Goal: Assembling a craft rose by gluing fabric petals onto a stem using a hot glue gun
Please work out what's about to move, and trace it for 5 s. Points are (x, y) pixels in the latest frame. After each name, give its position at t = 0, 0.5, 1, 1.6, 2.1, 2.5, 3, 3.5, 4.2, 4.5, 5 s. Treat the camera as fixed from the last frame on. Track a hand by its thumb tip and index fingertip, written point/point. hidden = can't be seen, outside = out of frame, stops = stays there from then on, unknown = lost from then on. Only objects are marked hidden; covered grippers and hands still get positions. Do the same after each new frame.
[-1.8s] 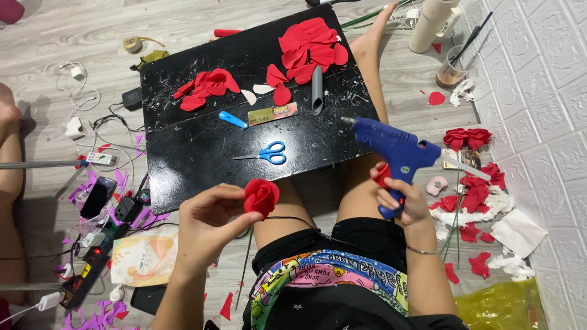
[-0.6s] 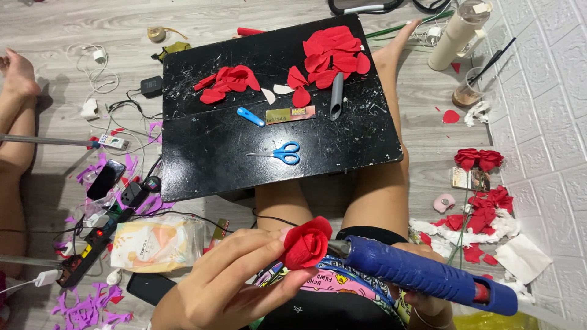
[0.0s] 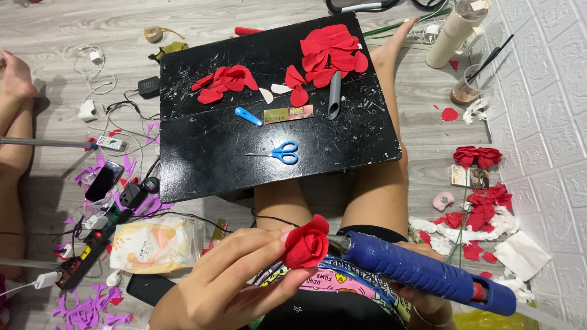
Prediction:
red fabric rose on stem: (306, 243) (306, 243) (307, 242) (303, 242) (300, 242) (278, 237) (288, 249) (321, 269) stops
blue hot glue gun: (424, 272) (422, 273) (422, 272) (414, 276) (414, 279) (396, 204) (345, 144) (347, 150) stops
left hand: (305, 277)/(283, 245) (307, 275)/(284, 243) (306, 274)/(283, 241) (304, 274)/(279, 240) (299, 270)/(276, 240) (277, 261)/(253, 231) (290, 274)/(267, 243) (320, 292)/(297, 258) (318, 288)/(300, 254) (322, 290)/(301, 254) (327, 287)/(303, 256)
right hand: (397, 287)/(384, 261) (394, 288)/(383, 269) (396, 290)/(397, 284) (391, 295)/(384, 270) (393, 302)/(384, 273) (399, 230)/(387, 222) (346, 174)/(359, 141) (347, 272)/(351, 258) (349, 274)/(356, 267) (348, 278)/(357, 276) (346, 284)/(353, 278)

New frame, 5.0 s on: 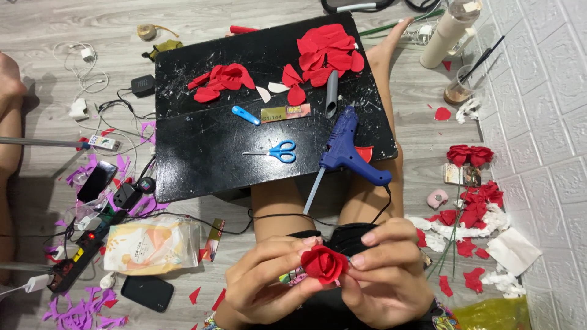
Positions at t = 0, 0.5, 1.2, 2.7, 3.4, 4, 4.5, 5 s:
red fabric rose on stem: (324, 264) (320, 244) (320, 249) (319, 252) (322, 256) (331, 243) stops
left hand: (326, 284)/(303, 253) (322, 263)/(299, 242) (324, 272)/(298, 244) (325, 272)/(298, 246) (328, 279)/(302, 249) (335, 264)/(310, 239) (339, 271)/(316, 241) (340, 273)/(314, 237)
right hand: (345, 281)/(352, 275) (337, 269)/(338, 255) (395, 322)/(398, 295) (368, 305)/(375, 274) (374, 293)/(370, 270) (340, 313)/(345, 236) (358, 311)/(349, 245) (371, 296)/(357, 252)

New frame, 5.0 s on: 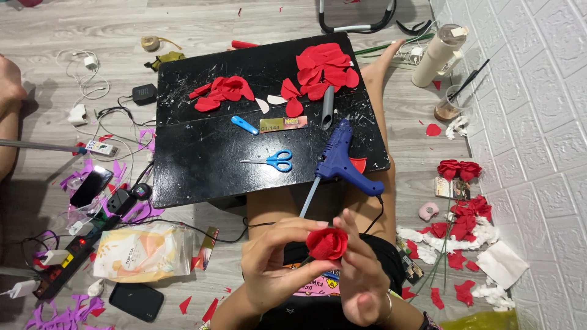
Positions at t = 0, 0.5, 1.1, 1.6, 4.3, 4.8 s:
red fabric rose on stem: (327, 244) (326, 218) (344, 226) (317, 207) (309, 215) (306, 206)
left hand: (335, 270)/(311, 235) (331, 245)/(313, 213) (332, 245)/(322, 203) (309, 231)/(281, 210) (301, 241)/(295, 224) (300, 232)/(286, 202)
right hand: (363, 294)/(350, 252) (325, 247)/(345, 218) (335, 247)/(372, 224) (350, 182)/(353, 156) unknown

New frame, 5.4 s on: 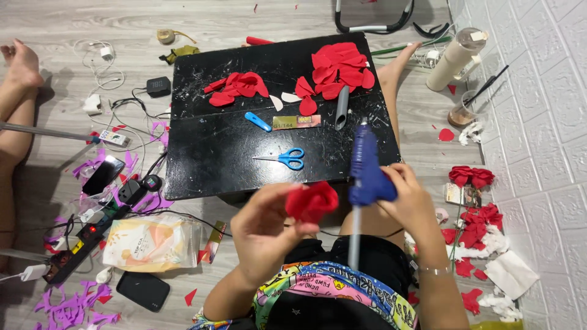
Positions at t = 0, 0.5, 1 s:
red fabric rose on stem: (312, 202) (333, 239) (350, 239)
blue hot glue gun: (367, 172) (359, 152) (359, 152)
left hand: (310, 228)/(295, 191) (333, 262)/(322, 225) (330, 257)/(325, 231)
right hand: (381, 204)/(383, 171) (354, 216)/(354, 175) (360, 260)/(366, 233)

